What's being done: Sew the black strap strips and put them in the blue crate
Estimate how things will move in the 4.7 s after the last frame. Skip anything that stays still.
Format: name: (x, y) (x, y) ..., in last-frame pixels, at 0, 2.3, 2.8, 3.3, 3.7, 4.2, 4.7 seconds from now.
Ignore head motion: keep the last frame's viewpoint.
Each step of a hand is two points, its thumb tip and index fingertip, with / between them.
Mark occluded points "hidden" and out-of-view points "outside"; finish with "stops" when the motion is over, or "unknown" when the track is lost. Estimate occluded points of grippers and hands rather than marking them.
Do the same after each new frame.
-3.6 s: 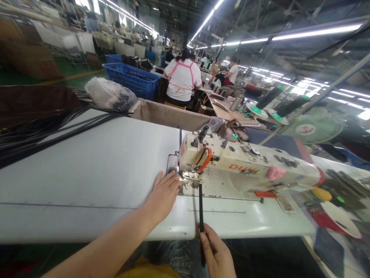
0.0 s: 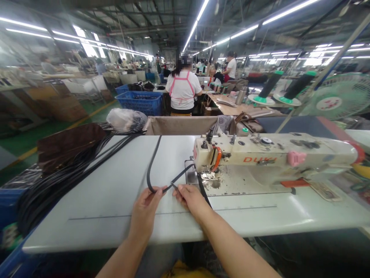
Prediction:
black strap strip: (206, 198) hidden (195, 173) (197, 173) (199, 184) (196, 180) (195, 168)
small thread snips: (176, 189) hidden hidden hidden (214, 212) (221, 208) (222, 210)
left hand: (161, 190)/(161, 189) outside (10, 238)/(16, 230) (180, 196)/(188, 193) (199, 198)/(203, 189) stops

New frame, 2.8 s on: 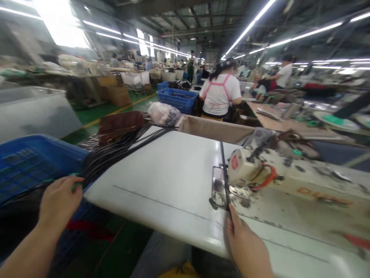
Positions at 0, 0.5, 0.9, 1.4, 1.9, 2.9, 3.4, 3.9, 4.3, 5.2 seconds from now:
black strap strip: (225, 184) (228, 185) (230, 198) (228, 192) (228, 180) (230, 162) (227, 169) (225, 170) (215, 156) (210, 168)
small thread snips: hidden hidden (239, 234) (251, 235) (252, 237) (250, 237) stops
left hand: (81, 184)/(85, 180) (205, 201)/(214, 202) (224, 212)/(230, 204) (229, 213)/(230, 200) (227, 213)/(230, 201) (223, 202)/(228, 194) (221, 189)/(226, 189) (228, 180)/(233, 176) (220, 184)/(222, 184) (219, 192)/(221, 192)
right hand: (232, 221)/(230, 206) (232, 229)/(230, 208) (233, 226)/(232, 211) (240, 223)/(236, 218) (242, 224)/(235, 224) (243, 227)/(235, 226) (243, 228)/(235, 226) (245, 231)/(236, 228) stops

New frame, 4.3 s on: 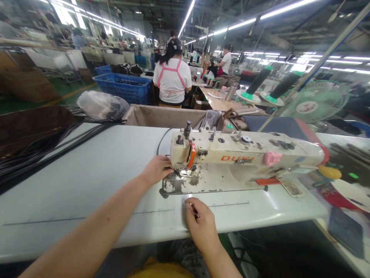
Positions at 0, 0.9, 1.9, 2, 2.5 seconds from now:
black strap strip: (160, 144) (155, 157) (153, 178) (143, 185) (151, 185)
small thread snips: (195, 212) (194, 211) (196, 214) (200, 218) (262, 245)
left hand: (172, 169)/(174, 169) (170, 178)/(173, 176) (176, 199)/(179, 182) (176, 203)/(179, 185) (181, 203)/(181, 192)
right hand: (190, 205)/(185, 205) (190, 207)/(185, 207) (190, 208)/(185, 209) (192, 210)/(187, 212) (257, 231)/(241, 233)

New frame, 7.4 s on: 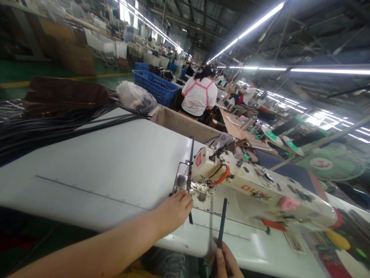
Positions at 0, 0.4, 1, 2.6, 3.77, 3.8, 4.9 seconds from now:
black strap strip: (190, 170) (190, 162) (194, 151) hidden (185, 148) (184, 148) (141, 164)
black strap strip: hidden hidden (211, 232) (187, 211) (189, 213) (189, 213) (191, 209)
small thread snips: hidden hidden hidden hidden (199, 231) (200, 231) (165, 190)
left hand: (186, 206)/(192, 201) (187, 206)/(191, 202) (183, 197)/(188, 194) unknown

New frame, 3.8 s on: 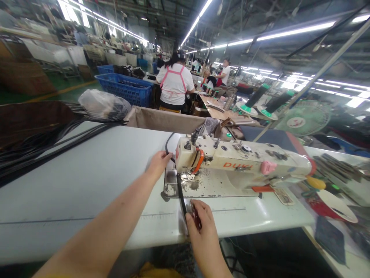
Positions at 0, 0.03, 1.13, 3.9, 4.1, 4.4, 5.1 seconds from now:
black strap strip: (167, 144) (166, 144) (118, 173) hidden hidden hidden hidden
black strap strip: (183, 204) (183, 204) (182, 200) hidden (178, 171) (179, 176) (181, 190)
small thread snips: (196, 217) (196, 217) (152, 190) hidden hidden hidden (192, 213)
left hand: (172, 153)/(170, 159) (171, 153)/(170, 159) (134, 191)/(133, 190) outside outside (95, 189)/(107, 181) (176, 201)/(182, 192)
right hand: (192, 213)/(190, 200) (191, 212)/(190, 201) (152, 181)/(149, 196) unknown

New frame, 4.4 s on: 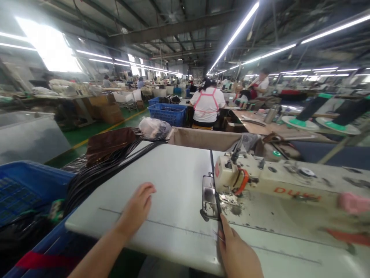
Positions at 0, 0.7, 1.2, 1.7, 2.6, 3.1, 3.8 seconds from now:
black strap strip: (217, 197) (220, 212) (214, 187) (214, 178) (213, 160) (213, 159) (196, 163)
small thread snips: hidden (235, 245) (242, 246) (242, 248) (241, 250) stops
left hand: (148, 196)/(155, 191) (215, 225)/(221, 215) (220, 228)/(219, 210) (219, 224)/(218, 208) (215, 213)/(217, 202) (212, 188)/(217, 187) (209, 192)/(211, 193)
right hand: (225, 234)/(220, 215) (228, 234)/(225, 224) (230, 234)/(227, 231) (231, 235)/(227, 235) (231, 236)/(226, 237) (233, 240)/(227, 239) (233, 243)/(227, 240)

